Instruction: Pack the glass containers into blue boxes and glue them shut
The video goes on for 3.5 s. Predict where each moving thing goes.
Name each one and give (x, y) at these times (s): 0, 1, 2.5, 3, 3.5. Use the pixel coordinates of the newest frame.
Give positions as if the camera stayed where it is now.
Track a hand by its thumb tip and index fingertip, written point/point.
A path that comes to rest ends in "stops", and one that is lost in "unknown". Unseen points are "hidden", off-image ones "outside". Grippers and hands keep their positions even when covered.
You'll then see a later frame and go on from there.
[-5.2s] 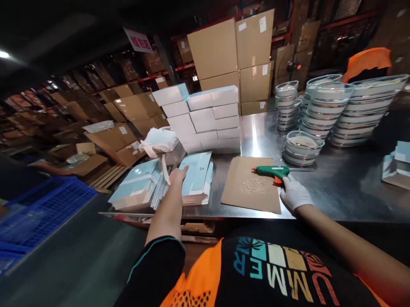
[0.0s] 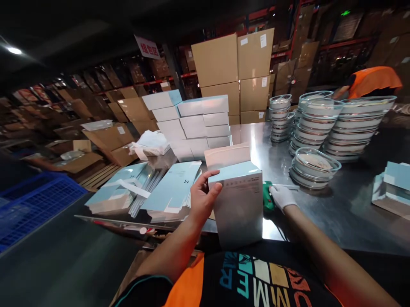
light blue and white box: (237, 203) (244, 201) (308, 160) (255, 168) (237, 190)
oval lidded glass container: (316, 163) (316, 163) hidden (343, 162) hidden
left hand: (222, 182)/(219, 172) (234, 194)/(240, 190) (282, 174)/(289, 181) (236, 192)/(227, 172) (231, 220)/(222, 200)

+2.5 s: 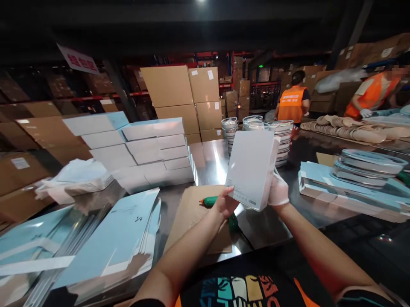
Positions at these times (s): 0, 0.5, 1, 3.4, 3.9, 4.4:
light blue and white box: (252, 169) (214, 183) (200, 210) (190, 217) (189, 218) hidden
left hand: (235, 184)/(243, 189) (197, 213)/(187, 193) (197, 246)/(186, 225) (186, 219)/(181, 210) (180, 219)/(176, 210) unknown
right hand: (260, 174)/(265, 180) (286, 155)/(290, 157) (230, 200)/(228, 171) unknown

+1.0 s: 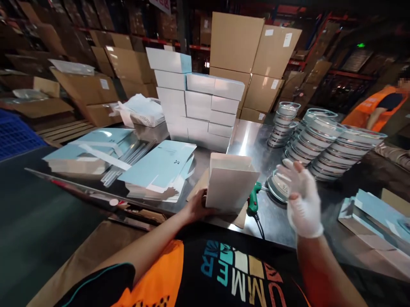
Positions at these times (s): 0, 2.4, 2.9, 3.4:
left hand: (217, 211)/(212, 190) (227, 187)/(221, 177) (220, 184)/(215, 174) unknown

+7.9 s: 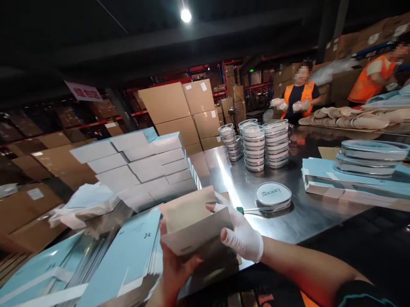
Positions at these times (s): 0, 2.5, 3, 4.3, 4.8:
green hot glue gun: (240, 211) (235, 184) hidden (226, 208) (226, 208)
light blue and white box: (195, 235) (194, 230) (199, 238) (202, 233) (201, 223)
oval lidded glass container: (274, 197) (274, 197) (274, 197) (274, 197) (272, 178)
left hand: (197, 244)/(170, 216) (183, 226)/(175, 213) (175, 223)/(178, 209) (208, 243)/(206, 215) unknown
right hand: (221, 226)/(206, 200) (225, 199)/(229, 200) (225, 193)/(225, 193) (207, 247)/(200, 209) (276, 183)/(274, 180)

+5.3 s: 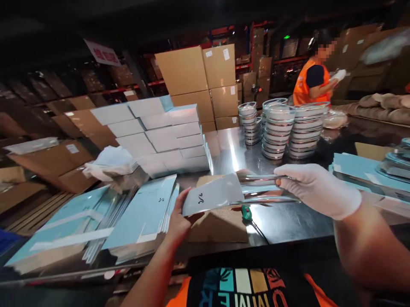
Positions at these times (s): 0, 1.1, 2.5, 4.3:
green hot glue gun: (246, 213) hidden (242, 190) (253, 208)
light blue and white box: (213, 194) (205, 209) (205, 203) (221, 206)
left hand: (205, 210)/(191, 191) (193, 214)/(188, 195) (191, 207)/(189, 195) (205, 199)/(203, 190)

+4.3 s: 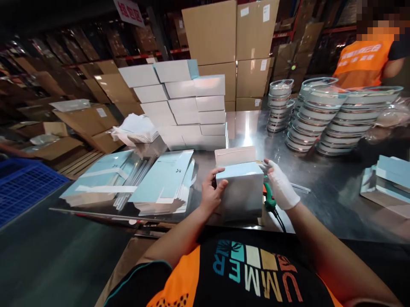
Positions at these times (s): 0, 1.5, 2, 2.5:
light blue and white box: (240, 189) (253, 155) (218, 53) (210, 66)
left hand: (227, 180)/(223, 170) (236, 169)/(235, 167) (204, 43)/(208, 58) (190, 104)/(185, 110)
right hand: (264, 168)/(260, 165) (263, 164)/(271, 151) unknown

